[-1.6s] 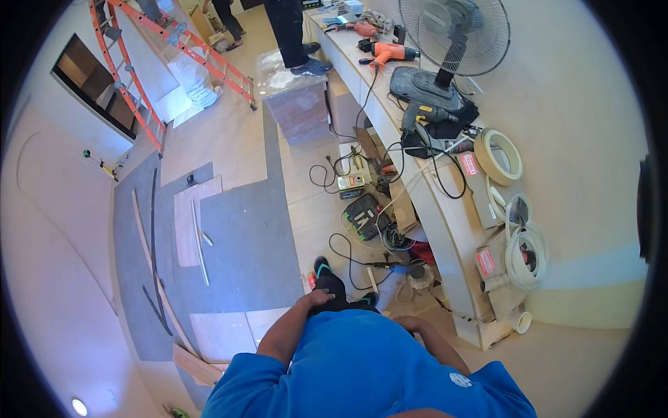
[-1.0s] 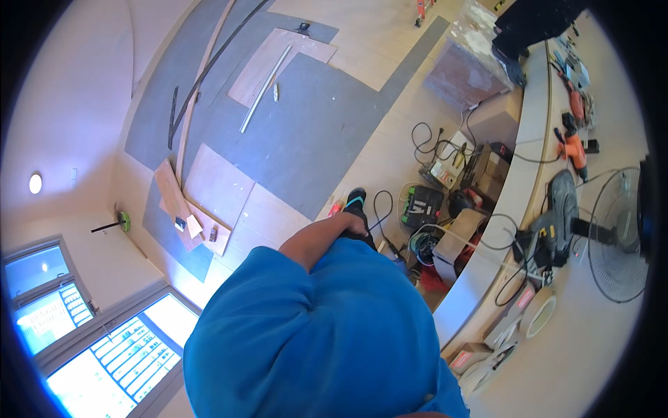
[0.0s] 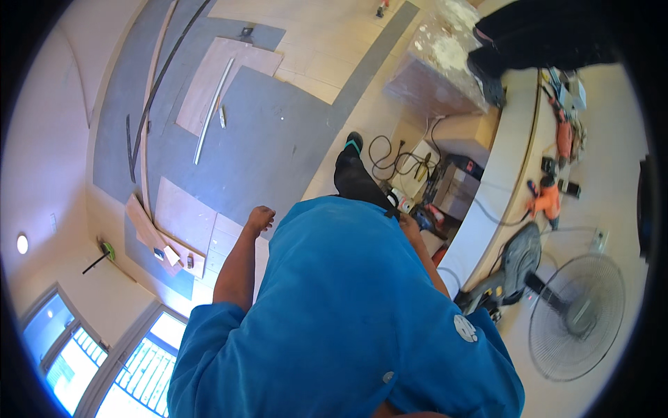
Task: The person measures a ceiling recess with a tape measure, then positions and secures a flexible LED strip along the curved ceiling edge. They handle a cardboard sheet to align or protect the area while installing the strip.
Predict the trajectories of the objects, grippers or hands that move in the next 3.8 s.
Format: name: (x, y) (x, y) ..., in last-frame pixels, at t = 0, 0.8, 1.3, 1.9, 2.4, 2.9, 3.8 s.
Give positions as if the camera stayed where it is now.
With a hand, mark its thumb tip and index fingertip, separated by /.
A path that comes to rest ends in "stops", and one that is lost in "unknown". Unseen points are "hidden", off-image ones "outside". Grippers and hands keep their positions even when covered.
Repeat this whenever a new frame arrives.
black tape measure with green blade: (246, 32) (246, 32) (246, 32) (246, 32) (246, 32) (251, 6) outside
left hand: (274, 211)/(274, 215) (280, 100)/(301, 110) (254, 57)/(269, 64) (292, 9)/(303, 14) (258, 35)/(247, 46) (246, 11)/(253, 7) outside
right hand: (394, 220)/(394, 217) (414, 90)/(416, 96) (413, 11)/(417, 18) outside outside outside outside

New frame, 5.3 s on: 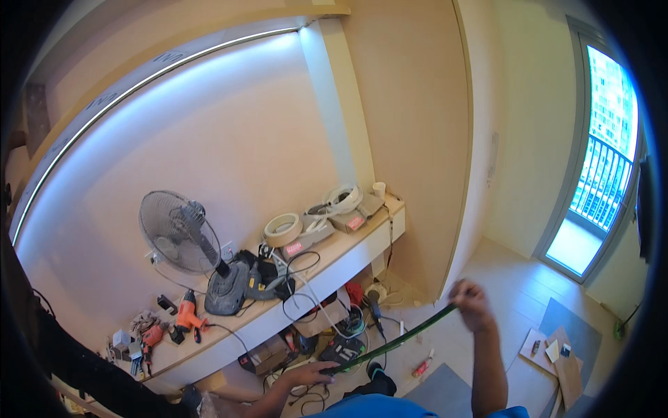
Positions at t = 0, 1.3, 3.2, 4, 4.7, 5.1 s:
black tape measure with green blade: (384, 348) (309, 146) (212, 5) outside outside outside
left hand: (334, 382)/(339, 368) (231, 265)/(226, 268) unknown
right hand: (458, 300)/(464, 298) (343, 105)/(340, 103) (268, 43)/(265, 41) (256, 37)/(249, 36) stops

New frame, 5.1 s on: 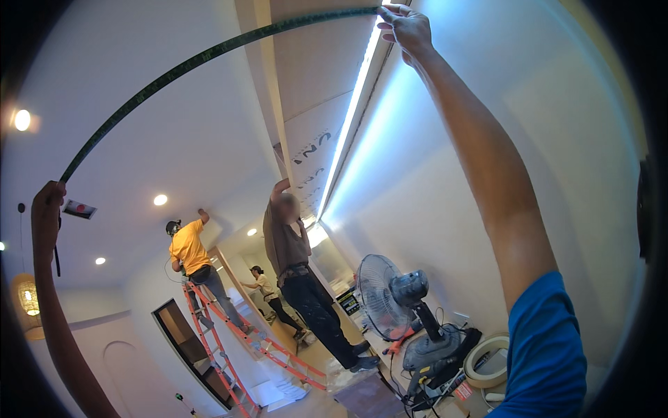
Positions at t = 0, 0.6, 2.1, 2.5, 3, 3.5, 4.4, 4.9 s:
black tape measure with green blade: (193, 63) (197, 59) (311, 171) (404, 205) (391, 125) (363, 68) (373, 50) (384, 34)
left hand: (59, 182)/(59, 201) (62, 182)/(60, 202) (269, 282)/(273, 291) (400, 326)/(401, 335) (364, 227)/(365, 229) (320, 158)/(319, 162) (338, 136)/(339, 141) (345, 118)/(342, 125)
right hand: (381, 6)/(381, 8) (379, 2)/(378, 7) (368, 30)/(366, 25) (351, 0)/outside outside outside outside unknown

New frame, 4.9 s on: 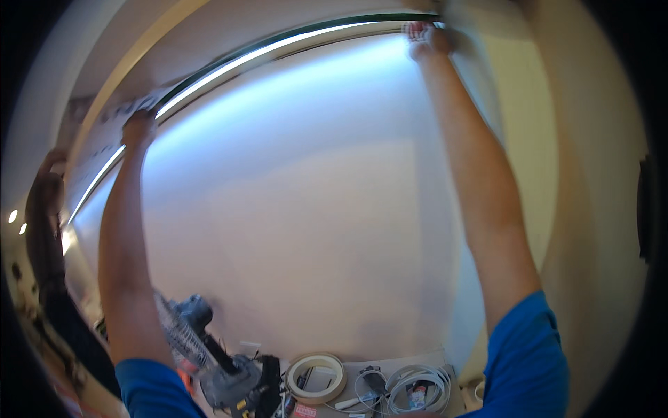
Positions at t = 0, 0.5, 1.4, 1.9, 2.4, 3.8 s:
black tape measure with green blade: (271, 40) (243, 50) (169, 104) (123, 148) (123, 147) (146, 152)
left hand: (155, 103)/(145, 112) (139, 116)/(125, 123) (144, 115)/(129, 132) (146, 113)/(134, 131) (146, 113)/(137, 130) (149, 120)/(145, 146)
right hand: (432, 13)/(429, 13) (416, 16)/(413, 13) (420, 16)/(416, 10) unknown

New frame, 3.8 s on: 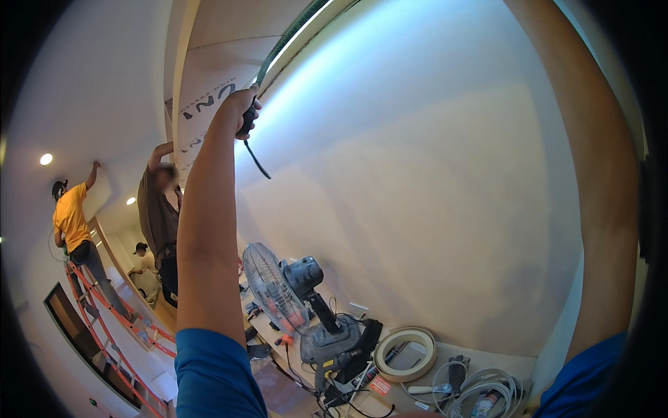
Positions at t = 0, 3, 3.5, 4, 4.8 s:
black tape measure with green blade: (248, 115) (249, 124) (250, 125) (252, 125) (258, 126)
left hand: (256, 85)/(258, 108) (255, 91)/(266, 109) (256, 89)/(264, 107) (259, 90)/(267, 109) (263, 91)/(271, 114)

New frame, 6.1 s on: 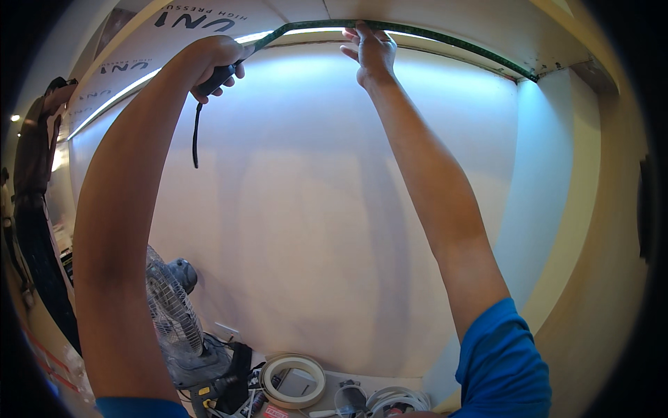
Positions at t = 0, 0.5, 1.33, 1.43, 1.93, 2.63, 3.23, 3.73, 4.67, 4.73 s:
right hand: (359, 20)/(355, 25) (358, 18)/(356, 19) (359, 19)/(358, 19) (359, 18)/(357, 17) (364, 18)/(358, 18) (348, 24)/(343, 23) (398, 28)/(392, 28) stops

